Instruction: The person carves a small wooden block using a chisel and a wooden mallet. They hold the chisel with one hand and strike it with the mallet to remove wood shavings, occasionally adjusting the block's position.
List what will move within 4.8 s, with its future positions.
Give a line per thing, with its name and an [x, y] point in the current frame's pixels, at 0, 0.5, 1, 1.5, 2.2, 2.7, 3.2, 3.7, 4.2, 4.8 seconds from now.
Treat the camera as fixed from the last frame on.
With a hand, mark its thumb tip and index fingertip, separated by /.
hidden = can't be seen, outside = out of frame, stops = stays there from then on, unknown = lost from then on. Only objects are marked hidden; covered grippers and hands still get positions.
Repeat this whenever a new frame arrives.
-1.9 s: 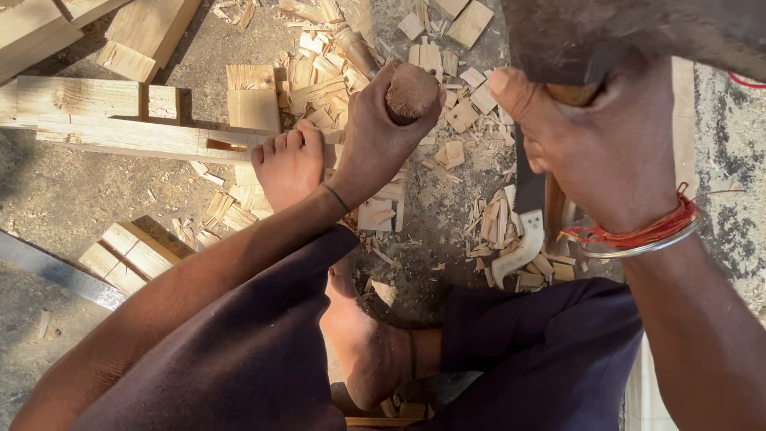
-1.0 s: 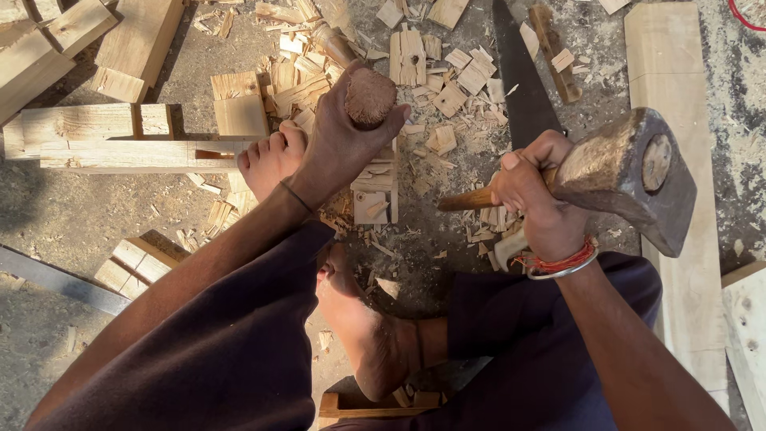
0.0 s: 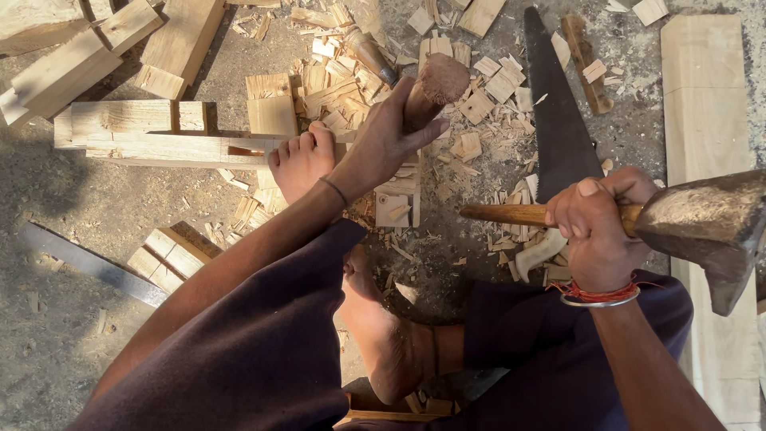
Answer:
iron adze hammer with wooden handle: [640, 220] [652, 236] [657, 239] [649, 241] [655, 240] [649, 243] [648, 257] [652, 245] [662, 240] [663, 240]
wide chisel with reddish wooden handle: [421, 102] [387, 11] [329, 92] [348, 81] stops
long narrow wooden workpiece: [249, 152] [249, 152] [249, 152] [247, 152] [256, 155] [267, 158] [258, 169] [259, 163] stops
left hand: [446, 124]/[428, 91] [400, 30]/outside [336, 87]/[347, 90] [273, 131]/[267, 127] [274, 182]/[262, 147] [273, 181]/[280, 121] [273, 192]/[269, 156] [278, 185]/[282, 141] [287, 187]/[288, 144] [284, 183]/[291, 141]
right hand: [591, 183]/[601, 211] [605, 195]/[610, 221] [609, 197]/[613, 225] [601, 198]/[607, 222] [606, 198]/[609, 228] [600, 200]/[609, 226] [601, 213]/[609, 239] [605, 202]/[615, 226] [613, 200]/[618, 231] [610, 198]/[619, 229]

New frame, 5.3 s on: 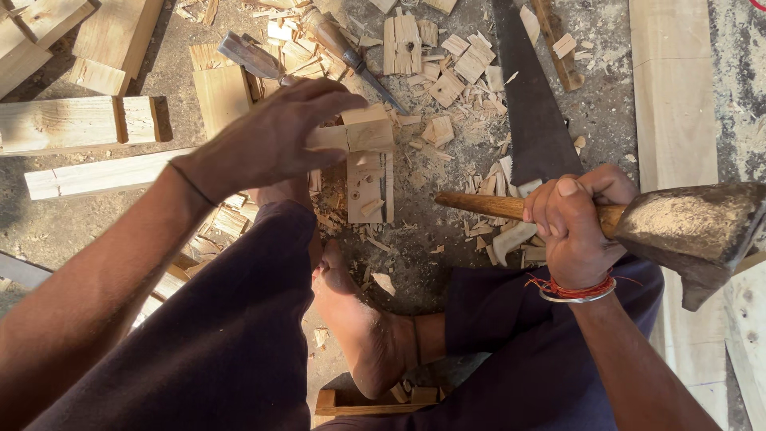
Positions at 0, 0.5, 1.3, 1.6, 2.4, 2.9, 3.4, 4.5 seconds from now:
iron adze hammer with wooden handle: [620, 221] [604, 223] [623, 228] [618, 229] [619, 231] [609, 231] [619, 223] [625, 224]
long narrow wooden workpiece: [209, 159] [209, 159] [209, 159] [209, 159] [209, 159] [209, 159] [214, 173] [225, 170]
small flat wooden support block: [370, 184] [370, 173] [366, 145] [359, 144] [363, 141] [368, 152] [360, 158] [360, 158]
left hand: [342, 162]/[360, 108] [369, 201]/[386, 196] [373, 188]/[356, 123] [374, 185]/[336, 126] [380, 191]/[334, 122] [385, 164]/[356, 137] [310, 138]/[305, 120] [340, 153]/[333, 139]
right hand: [570, 180]/[575, 211] [553, 184]/[566, 208] [574, 187]/[583, 214] [570, 189]/[581, 215] [574, 192]/[582, 216] [562, 190]/[571, 219] [570, 182]/[581, 208] [575, 186]/[580, 216]

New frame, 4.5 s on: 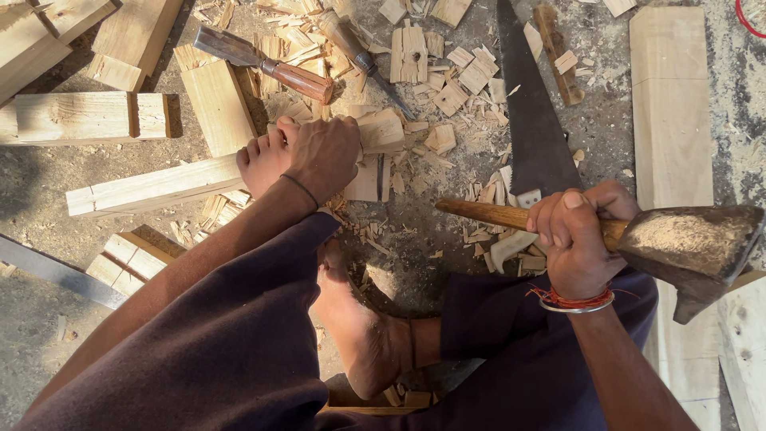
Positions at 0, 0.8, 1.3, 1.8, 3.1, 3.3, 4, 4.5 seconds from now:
iron adze hammer with wooden handle: [622, 235] [583, 223] [583, 214] [587, 226] [599, 221] [602, 227] [603, 231] [609, 227]
long narrow wooden workpiece: [233, 170] [256, 162] [256, 162] [246, 166] [235, 142] [235, 142] [217, 150] [202, 150]
wide wooden support plank with tenon: [221, 114] [226, 122] [231, 117] [222, 128] [218, 153] [207, 160] [197, 146] [197, 146]
left hand: [346, 157]/[340, 144] [245, 86]/[194, 47] [234, 79]/[218, 61] [232, 197]/[207, 150] [246, 96]/[237, 74] [245, 102]/[236, 89] [278, 140]/[270, 103] [236, 110]/[247, 86]
right hand: [574, 196]/[579, 225] [576, 190]/[580, 210] [568, 182]/[573, 208] [570, 193]/[573, 219] [555, 182]/[560, 210] [562, 187]/[566, 208] [561, 192]/[566, 216] [571, 187]/[574, 214]

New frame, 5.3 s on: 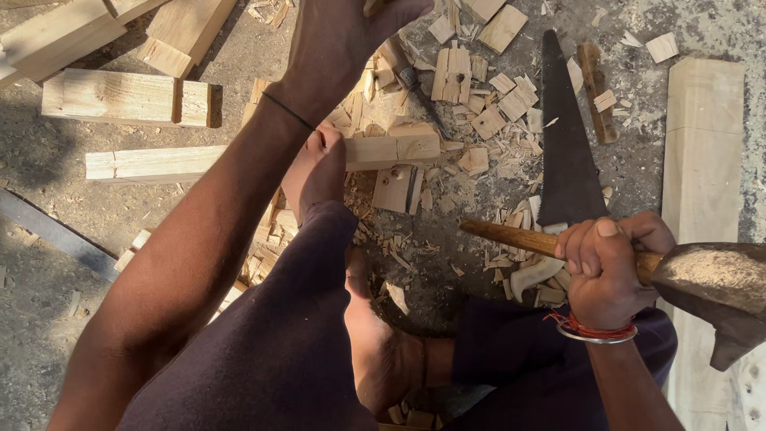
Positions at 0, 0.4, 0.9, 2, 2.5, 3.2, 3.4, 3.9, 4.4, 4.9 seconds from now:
iron adze hammer with wooden handle: [653, 267] [641, 269] [646, 272] [645, 248] [592, 123] [606, 139] [735, 187] [696, 111] [627, 115] [554, 181]
wide chisel with reddish wooden handle: [373, 10] [424, 73] [430, 82] [463, 86] [463, 102] [450, 102] [457, 103] [452, 105] [448, 115] [424, 124]
left hand: [405, 17]/[388, 1] [467, 2]/[452, 33] [485, 46]/[467, 65] [511, 96]/[486, 83] [508, 117]/[493, 98] [496, 122]/[483, 102] [499, 122]/[484, 100] [491, 125]/[477, 107] [487, 135]/[473, 118] [467, 139]/[454, 122]
right hand: [610, 222]/[612, 250] [600, 226]/[604, 251] [609, 228]/[609, 256] [591, 197]/[603, 240] [542, 134]/[568, 153] [567, 157]/[585, 184] [681, 63]/[691, 116] [663, 91]/[649, 130] [567, 128]/[591, 170] [508, 203]/[515, 193]

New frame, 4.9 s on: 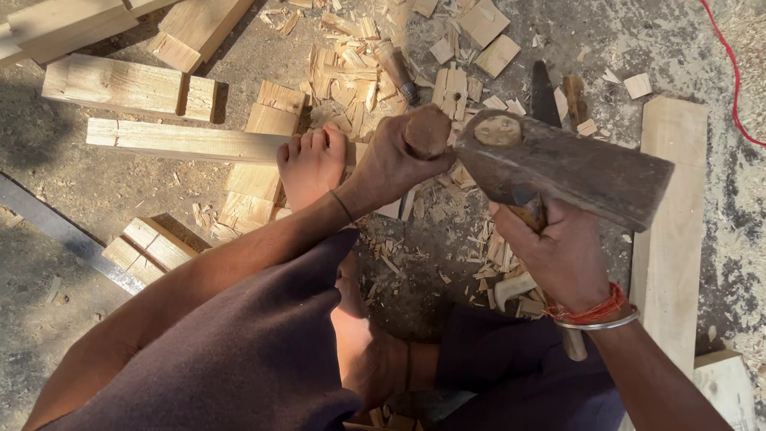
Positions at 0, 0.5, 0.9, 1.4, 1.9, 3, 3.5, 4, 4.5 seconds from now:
iron adze hammer with wooden handle: [541, 198] [591, 267] [605, 265] [599, 262] [626, 206] [678, 173] [678, 199] [631, 134] [560, 167]
wide chisel with reddish wooden handle: [424, 136] [436, 101] [438, 103] [458, 113] [460, 120] [453, 123] [452, 122] [445, 123] [439, 128]
left hand: [464, 154]/[452, 137] [485, 119]/[469, 105] [482, 124]/[468, 108] [495, 137]/[480, 113] [493, 143]/[483, 118] [488, 150]/[474, 131] [486, 146]/[471, 131] [481, 148]/[474, 125] [475, 149]/[469, 126]
right hand: [498, 216]/[505, 207] [544, 227]/[546, 249] [564, 224]/[564, 252] [555, 223]/[554, 243] [718, 157]/[663, 211] outside/[725, 161] [700, 115]/[708, 133] [579, 157]/[595, 199] [521, 188]/[542, 207]

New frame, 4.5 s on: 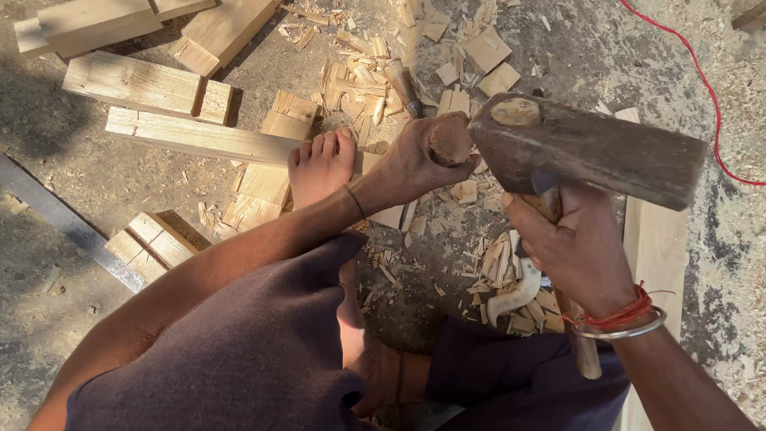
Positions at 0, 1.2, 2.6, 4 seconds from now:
iron adze hammer with wooden handle: [557, 186] [572, 192] [601, 291] [623, 301]
wide chisel with reddish wooden handle: [445, 144] [434, 147] [440, 153] [454, 127]
left hand: [478, 165]/[473, 143] [464, 167]/[455, 154] [480, 165]/[457, 163] [493, 148]/[482, 134]
right hand: [520, 203]/[538, 222] [510, 200]/[520, 231] [558, 251]/[562, 276] [596, 260]/[589, 285]

